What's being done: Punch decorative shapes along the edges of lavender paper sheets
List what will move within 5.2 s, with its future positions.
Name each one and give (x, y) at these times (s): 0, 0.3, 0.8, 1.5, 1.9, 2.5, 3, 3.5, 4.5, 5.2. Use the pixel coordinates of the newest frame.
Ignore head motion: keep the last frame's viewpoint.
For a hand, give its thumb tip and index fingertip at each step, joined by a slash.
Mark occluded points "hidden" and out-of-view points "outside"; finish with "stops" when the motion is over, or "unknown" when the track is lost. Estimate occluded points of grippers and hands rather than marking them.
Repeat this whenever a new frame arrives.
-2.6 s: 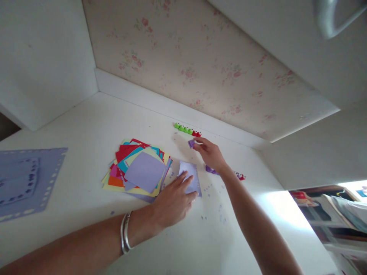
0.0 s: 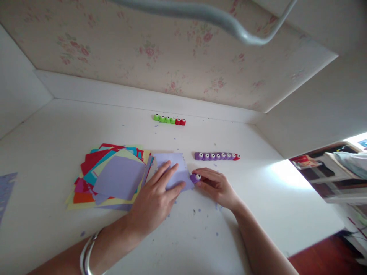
purple craft punch: (195, 179) (194, 179) (194, 178) (192, 181) (191, 182) (193, 184) (191, 182) (190, 182) stops
left hand: (174, 190)/(185, 184) (173, 190)/(185, 185) (171, 191)/(186, 188) (172, 190)/(186, 186) (181, 195)/(186, 189) (181, 196)/(186, 188) (181, 197)/(186, 190) (182, 197)/(189, 190) stops
right hand: (198, 183)/(192, 174) (197, 184)/(191, 174) (197, 182)/(191, 172) (194, 186)/(190, 176) (197, 185)/(192, 180) (199, 187)/(194, 180) (196, 185)/(192, 178) (194, 185)/(191, 179) (193, 178)/(192, 177) (190, 181)/(190, 182)

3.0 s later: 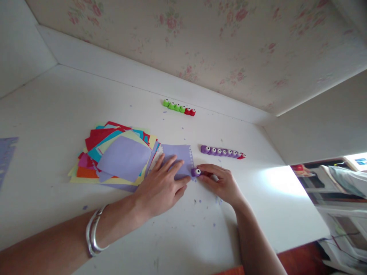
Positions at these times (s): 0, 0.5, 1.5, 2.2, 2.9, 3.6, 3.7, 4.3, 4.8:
purple craft punch: (196, 173) (195, 172) (194, 173) (193, 172) (193, 172) (196, 172) (200, 172) (202, 144) (196, 147)
right hand: (201, 176)/(197, 169) (199, 176)/(196, 170) (199, 169)/(197, 168) (196, 172)/(195, 172) (195, 171)/(197, 174) (198, 176)/(193, 172) (202, 176)/(197, 171) (202, 144)/(201, 141) (200, 147)/(192, 144)

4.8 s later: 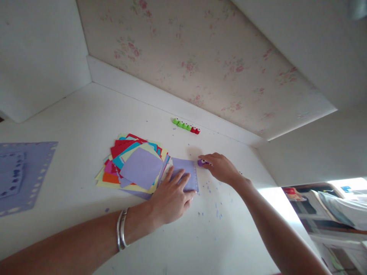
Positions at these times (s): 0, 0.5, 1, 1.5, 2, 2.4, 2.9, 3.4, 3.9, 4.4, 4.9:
purple craft punch: (201, 163) (201, 162) (203, 164) (208, 164) stops
red craft punch: (197, 131) (197, 131) (197, 131) (197, 131) (197, 131) (197, 134) (204, 166) (203, 182) (203, 185) (202, 184) (206, 182)
left hand: (193, 200)/(196, 193) (193, 200)/(196, 194) (193, 200)/(197, 194) (193, 199)/(197, 193) (193, 197)/(198, 186) (188, 195)/(195, 188) (187, 197)/(192, 190) (191, 192)/(193, 187) (190, 194)/(195, 189) (190, 193)/(192, 191) (194, 195)/(197, 192)
right hand: (204, 163)/(198, 159) (202, 162)/(198, 161) (205, 165)/(202, 165) (209, 166)/(206, 163) (200, 142)/(199, 131) (198, 135)/(196, 135) (205, 165)/(204, 162) (205, 184)/(202, 180) (205, 188)/(202, 183) (204, 189)/(201, 183) (208, 187)/(206, 181)

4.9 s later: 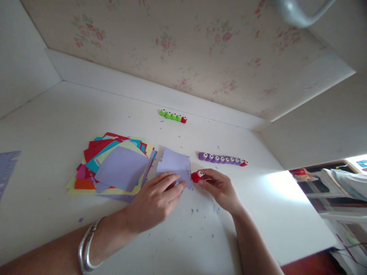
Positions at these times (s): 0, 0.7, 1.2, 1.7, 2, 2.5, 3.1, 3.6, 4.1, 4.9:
red craft punch: (197, 176) (193, 180) (194, 180) (193, 181) (190, 183) (196, 181) stops
right hand: (199, 182)/(197, 175) (194, 186)/(193, 180) (196, 184)/(194, 179) (194, 186)/(192, 180) (193, 186)/(190, 182) (199, 185)/(195, 179) stops

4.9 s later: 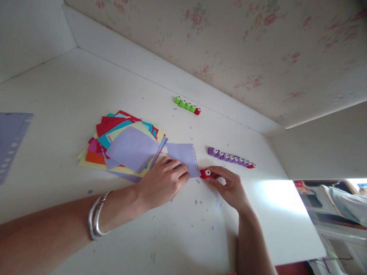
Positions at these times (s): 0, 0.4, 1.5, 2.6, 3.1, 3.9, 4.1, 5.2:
left hand: (185, 180)/(187, 178) (185, 181)/(186, 179) (187, 181)/(189, 181) (189, 186)/(193, 180) stops

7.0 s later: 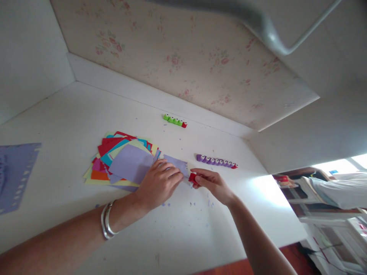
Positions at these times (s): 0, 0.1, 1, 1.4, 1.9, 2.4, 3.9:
red craft punch: (193, 179) (193, 178) (193, 179) (196, 178) (197, 177) (200, 174) (189, 173)
right hand: (196, 179)/(190, 173) (196, 178)/(189, 172) (195, 177)/(191, 171) (197, 178)/(193, 171) (199, 176)/(194, 170) (202, 176)/(200, 167) (193, 176)/(194, 167)

